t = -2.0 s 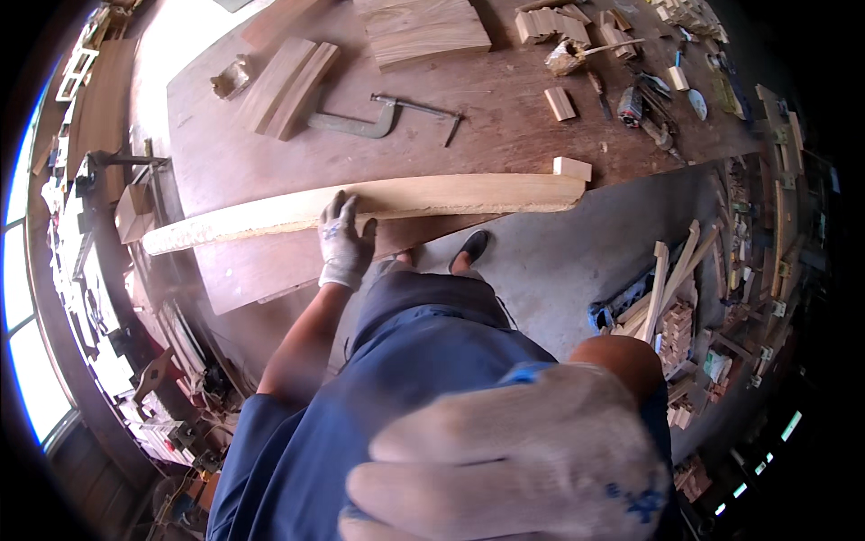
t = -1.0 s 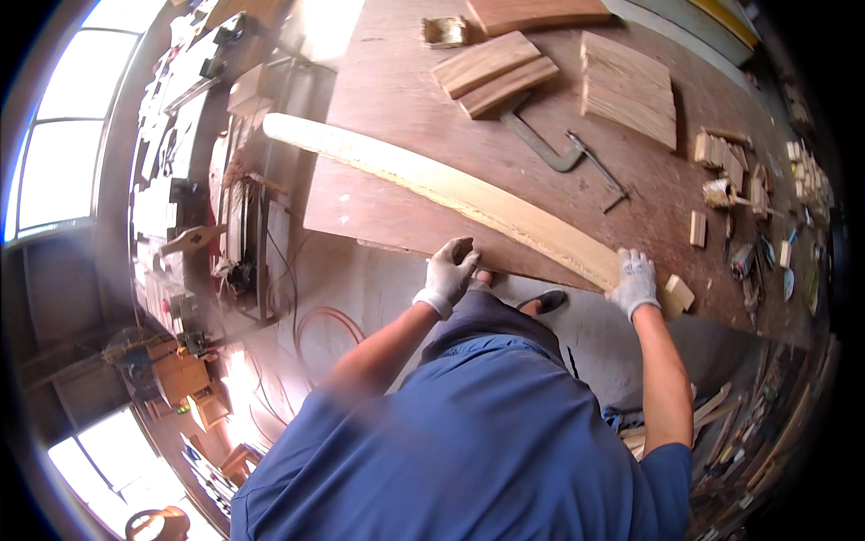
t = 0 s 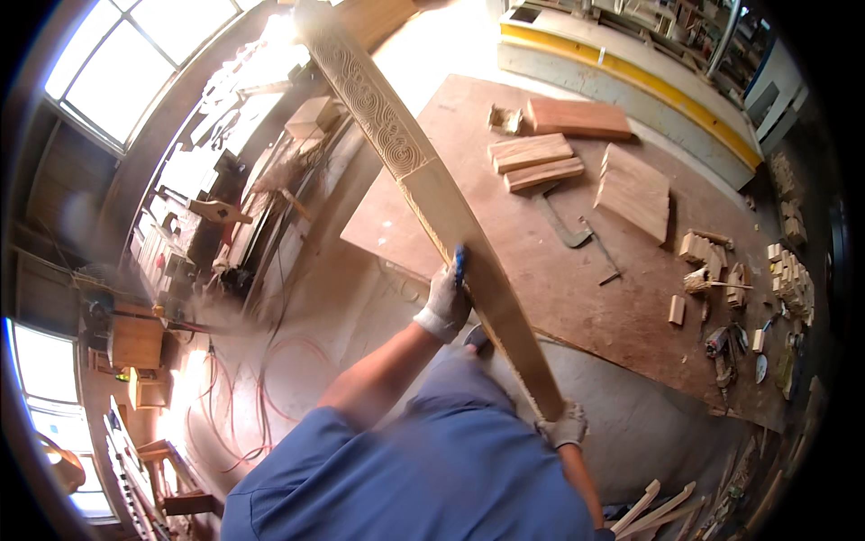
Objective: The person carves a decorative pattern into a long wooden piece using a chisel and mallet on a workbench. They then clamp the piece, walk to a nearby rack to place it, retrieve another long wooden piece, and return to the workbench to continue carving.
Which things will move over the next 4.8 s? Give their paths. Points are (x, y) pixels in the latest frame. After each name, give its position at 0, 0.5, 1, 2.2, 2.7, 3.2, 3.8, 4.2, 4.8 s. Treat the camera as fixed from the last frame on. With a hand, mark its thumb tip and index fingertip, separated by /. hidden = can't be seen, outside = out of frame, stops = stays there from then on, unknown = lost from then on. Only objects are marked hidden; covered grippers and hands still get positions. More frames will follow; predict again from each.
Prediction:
long curved carved wooden beam: (443, 216) (584, 275) (565, 365) (533, 307) (537, 300) (545, 293) (537, 284) stops
left hand: (457, 252)/(474, 252) (555, 328)/(550, 302) (535, 379)/(526, 359) (510, 293)/(503, 276) (517, 320)/(534, 277) (527, 285)/(540, 274) stops
right hand: (540, 422)/(565, 403) (552, 440)/(575, 431) (598, 425)/(597, 423) (627, 387)/(622, 384) (626, 372)/(616, 376) (642, 358)/(623, 369) (628, 370)/(649, 360) stops

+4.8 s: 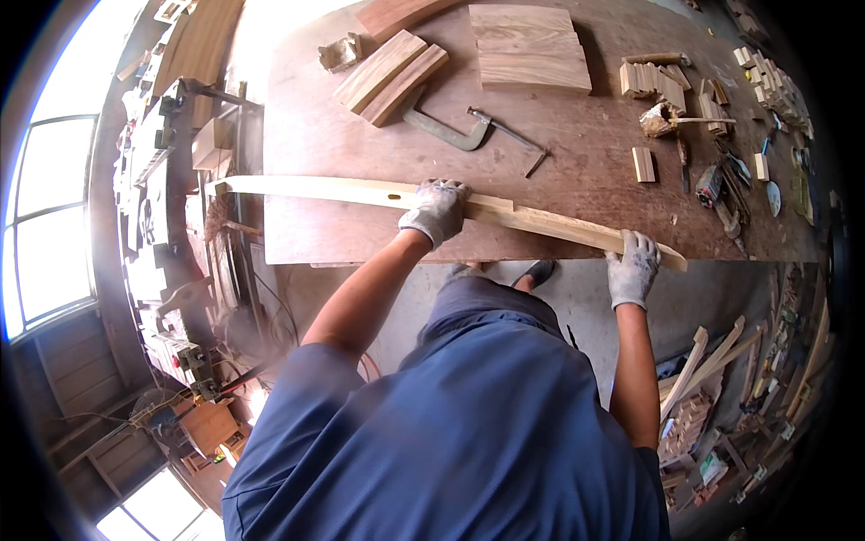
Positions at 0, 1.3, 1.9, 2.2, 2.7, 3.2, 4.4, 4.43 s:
long curved carved wooden beam: (462, 204) (482, 207) (483, 203) (483, 202) (470, 194) (474, 219) (455, 204) (456, 201)
left hand: (456, 206)/(465, 196) (444, 203)/(456, 186) (447, 197)/(458, 187) (454, 195)/(460, 189) (446, 194)/(458, 186) (430, 218)/(448, 189) (589, 249)/(605, 204) (589, 250)/(605, 204)
right hand: (610, 253)/(624, 233) (586, 257)/(612, 228) (618, 267)/(657, 244) (645, 265)/(684, 252) (579, 273)/(601, 240) (662, 269)/(661, 263) (655, 259)/(654, 258) (659, 254)/(657, 252)

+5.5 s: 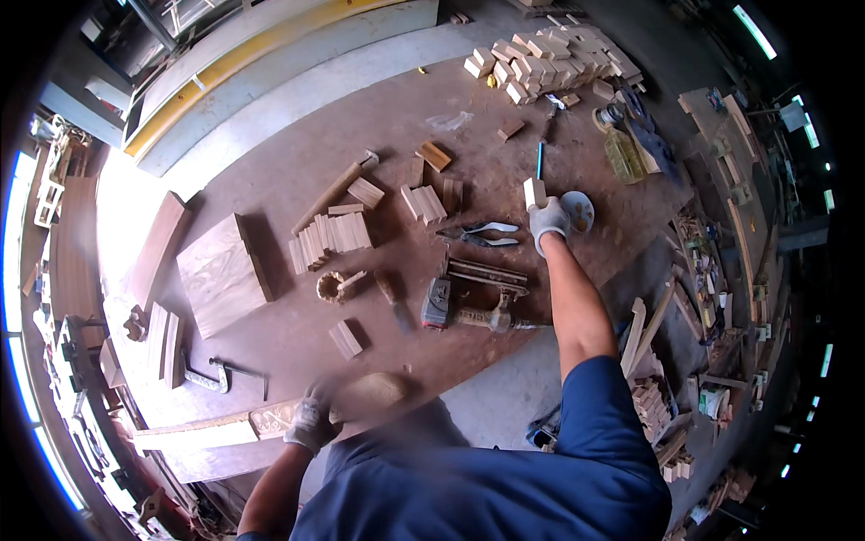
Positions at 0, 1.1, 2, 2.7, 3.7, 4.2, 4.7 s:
small pale wooden block: (535, 193) (402, 406) (400, 406) (399, 406) (400, 407) (354, 396) (299, 360)
left hand: (341, 420)/(337, 383) (348, 409)/(346, 373) (349, 410)/(345, 373) (348, 410)/(346, 374) (346, 415)/(342, 375) (376, 411)/(378, 382) (329, 370)/(318, 341)
right hand: (531, 204)/(539, 203) (398, 408)/(416, 411) (401, 411)/(432, 383) (401, 411)/(429, 381) (395, 414)/(426, 384) (368, 402)/(404, 366) (378, 280)/(397, 262)

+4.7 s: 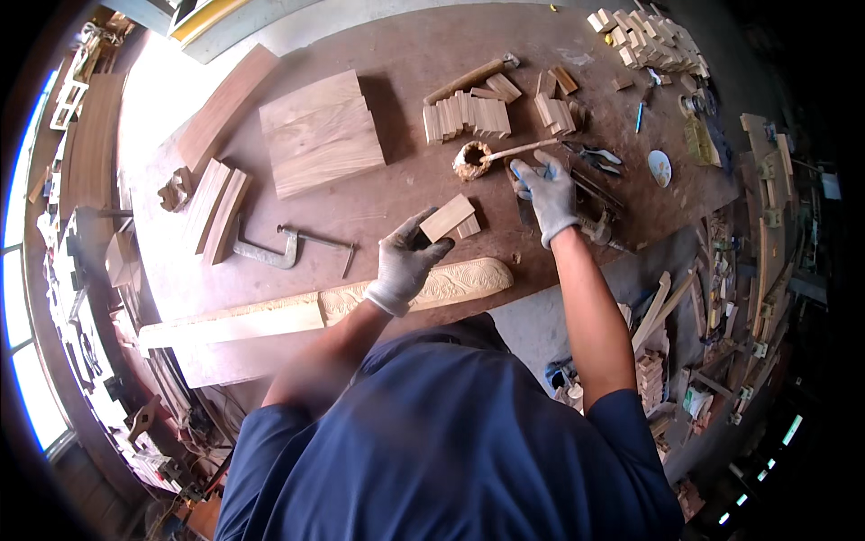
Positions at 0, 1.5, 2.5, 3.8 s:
small pale wooden block: (447, 218) (442, 196) (457, 192) (451, 192)
thin wooden glue stick: (522, 149) (537, 165) (540, 202) (536, 219)
left hand: (451, 243)/(439, 213) (443, 220)/(432, 196) (457, 217)/(445, 187) (453, 215)/(444, 189)
right hand: (514, 167)/(528, 157) (565, 156)/(551, 157) (568, 200)/(554, 195) (564, 222)/(553, 213)

